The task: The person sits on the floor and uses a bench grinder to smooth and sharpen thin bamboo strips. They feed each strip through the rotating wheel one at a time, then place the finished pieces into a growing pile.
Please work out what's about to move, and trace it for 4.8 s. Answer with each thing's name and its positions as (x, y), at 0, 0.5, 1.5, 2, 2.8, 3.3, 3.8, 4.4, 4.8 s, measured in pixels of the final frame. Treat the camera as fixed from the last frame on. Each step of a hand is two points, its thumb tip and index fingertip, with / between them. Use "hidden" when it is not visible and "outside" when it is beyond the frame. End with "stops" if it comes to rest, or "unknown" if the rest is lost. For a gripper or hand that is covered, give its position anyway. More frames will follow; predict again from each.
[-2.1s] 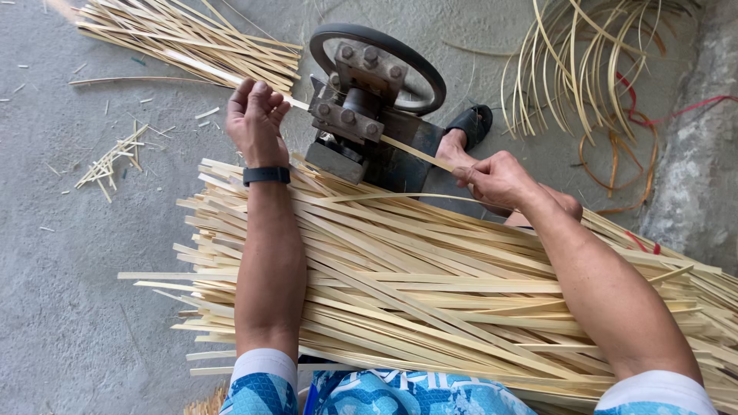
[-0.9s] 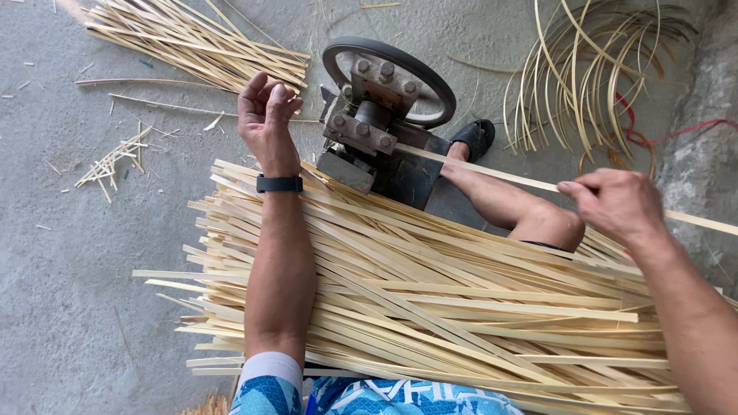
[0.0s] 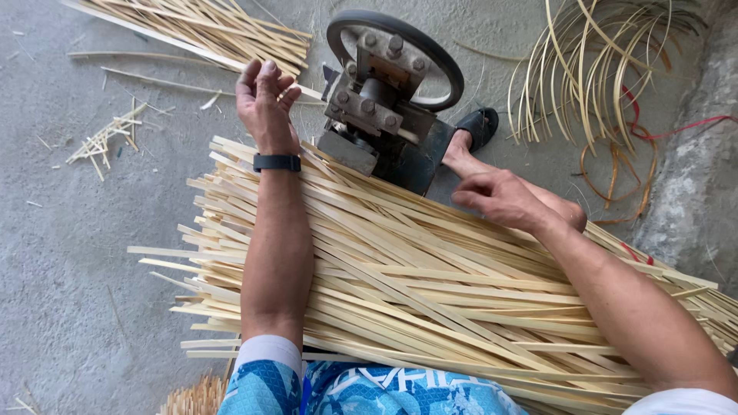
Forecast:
thin bamboo strip: (236, 66) (167, 72) stops
thin bamboo strip: hidden (552, 196) (354, 111) (204, 53) hidden hidden hidden hidden hidden
thin bamboo strip: hidden hidden hidden hidden (540, 193) (316, 96) (209, 89) hidden hidden
right hand: (457, 199)/(458, 199) (536, 197)/(527, 190) (462, 171)/(460, 184) (452, 209)/(454, 208) (542, 193)/(533, 194) (473, 172)/(471, 183) (441, 216)/(452, 210) (555, 191)/(555, 187) (505, 173)/(502, 174)

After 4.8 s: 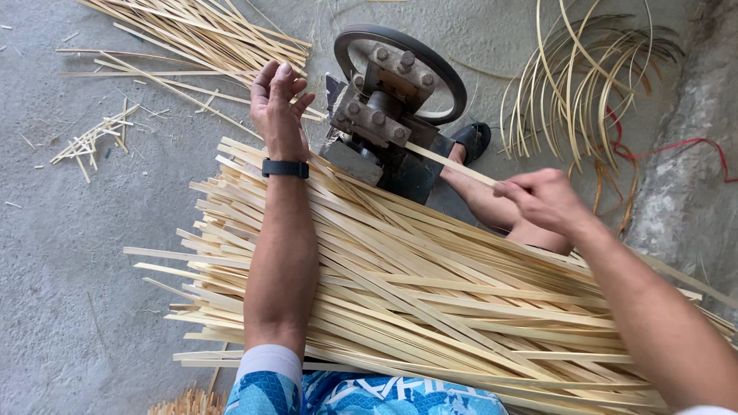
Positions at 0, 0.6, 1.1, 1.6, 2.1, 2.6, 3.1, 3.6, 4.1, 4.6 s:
thin bamboo strip: (553, 214) (553, 201) (326, 102) (221, 74) hidden hidden hidden hidden hidden hidden
thin bamboo strip: hidden hidden hidden hidden (571, 201) (644, 143) (468, 177) (321, 98) hidden hidden
left hand: (283, 71)/(276, 63) (280, 72)/(272, 64) (281, 71)/(272, 61) (281, 69)/(271, 58) (312, 119)/(296, 103) (318, 170)/(303, 159) (273, 57)/(260, 49) (280, 66)/(279, 64) (284, 64)/(280, 61) (287, 64)/(284, 60)
right hand: (503, 188)/(500, 189) (509, 183)/(506, 192) (470, 184)/(472, 201) (440, 217)/(441, 216) (545, 194)/(534, 187) (608, 171)/(602, 162) (456, 171)/(454, 175) (452, 182)/(450, 190) (460, 207)/(458, 202) (596, 203)/(594, 200)

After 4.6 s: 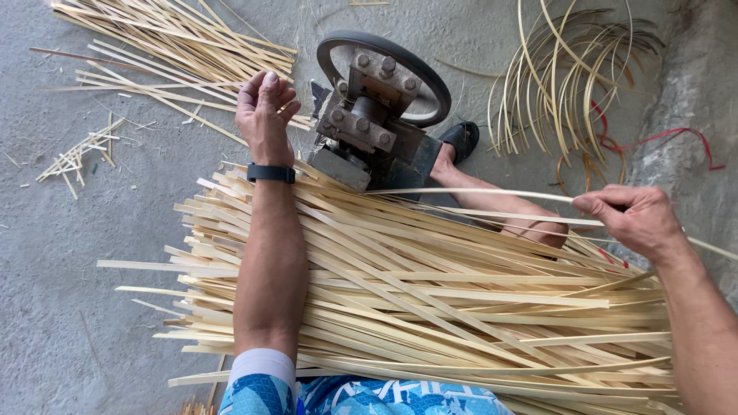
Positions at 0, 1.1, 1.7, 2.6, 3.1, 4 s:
thin bamboo strip: (565, 199) (391, 153) (222, 89) hidden hidden hidden
thin bamboo strip: hidden hidden hidden (571, 209) (544, 215) (217, 85)
right hand: (581, 205)/(579, 202) (470, 197)/(475, 216) (433, 212)/(432, 212) (581, 212)/(580, 208) (492, 191)/(491, 182) (438, 208)/(434, 205)

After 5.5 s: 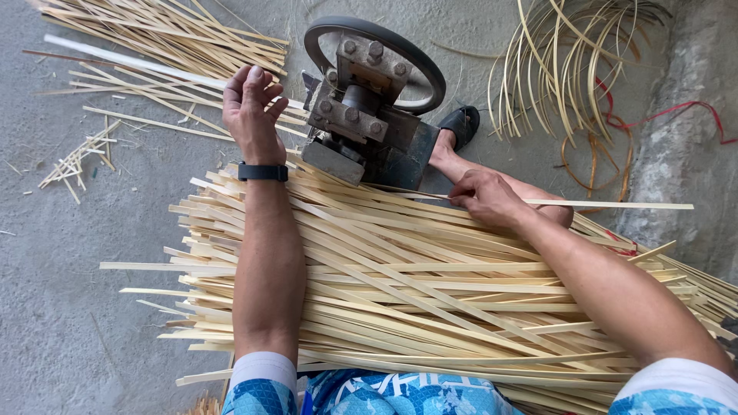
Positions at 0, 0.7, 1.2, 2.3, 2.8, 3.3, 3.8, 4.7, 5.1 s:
thin bamboo strip: (213, 83) (165, 139) stops
thin bamboo strip: hidden (560, 186) (538, 192) hidden hidden hidden hidden hidden hidden
thin bamboo strip: hidden hidden hidden (563, 190) (555, 198) (294, 105) hidden hidden hidden
thin bamboo strip: hidden hidden hidden hidden hidden hidden (575, 196) (299, 104) hidden
right hand: (452, 202)/(450, 195) (556, 183)/(550, 182) (479, 170)/(475, 167) (575, 191)/(574, 191) (515, 185)/(509, 187) (461, 191)/(459, 182) (546, 193)/(544, 193) (455, 170)/(450, 180) (423, 230)/(421, 227)

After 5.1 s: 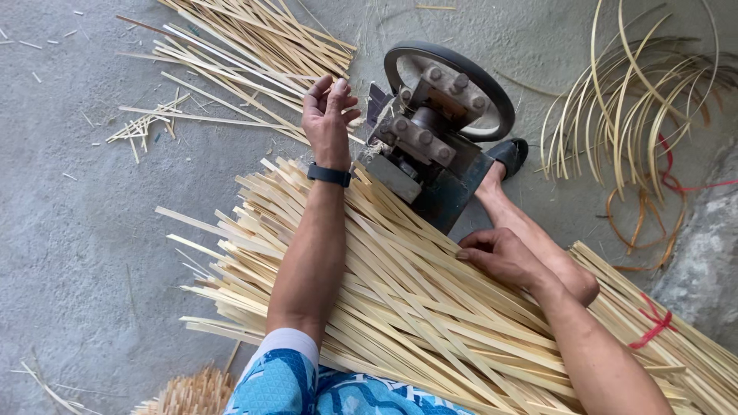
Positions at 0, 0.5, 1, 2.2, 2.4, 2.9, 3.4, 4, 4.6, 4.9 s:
thin bamboo strip: hidden (542, 255) (639, 246) hidden hidden hidden hidden hidden hidden hidden
thin bamboo strip: hidden hidden hidden (516, 255) (647, 274) (445, 164) (364, 113) (255, 107) stops
right hand: (459, 254)/(457, 251) (514, 246)/(508, 242) (642, 252)/(642, 245) (501, 250)/(497, 245) (583, 241)/(577, 244) (487, 192)/(486, 197) (496, 216)/(493, 218) (485, 274)/(484, 265) (592, 253)/(591, 247) (598, 251)/(595, 246)

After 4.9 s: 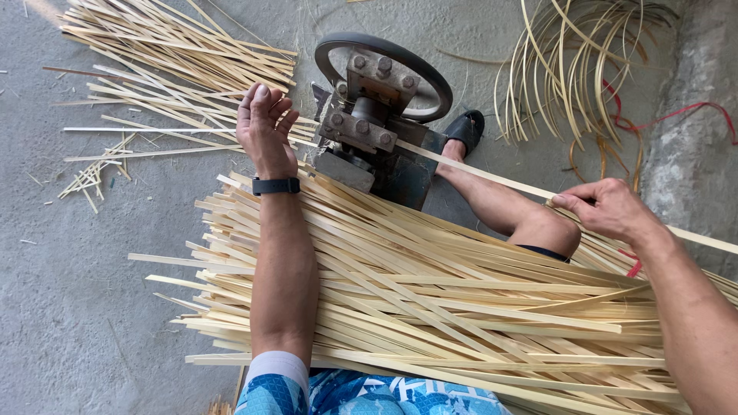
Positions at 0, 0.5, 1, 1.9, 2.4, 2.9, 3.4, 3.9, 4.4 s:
large bundle of bamboo strips: (450, 296) (450, 296) (450, 296) (427, 282) (437, 282) (473, 286) (476, 257) (472, 288) (476, 288)
thin bamboo strip: (571, 202) (422, 162) (228, 87) hidden hidden hidden hidden hidden hidden
left hand: (260, 91)/(259, 84) (260, 96)/(258, 88) (262, 90)/(260, 84) (110, 215)/(93, 195) (206, 248)/(199, 226) (296, 393)/(234, 346) (351, 283)/(382, 193) (365, 312)/(363, 239) (401, 402)/(405, 300)
right hand: (556, 202)/(553, 198) (480, 189)/(475, 195) (458, 246)/(456, 240) (469, 311)/(472, 237) (487, 274)/(491, 245) (501, 378)/(484, 253) (528, 297)/(521, 192) (532, 308)/(508, 263) (524, 306)/(520, 263)

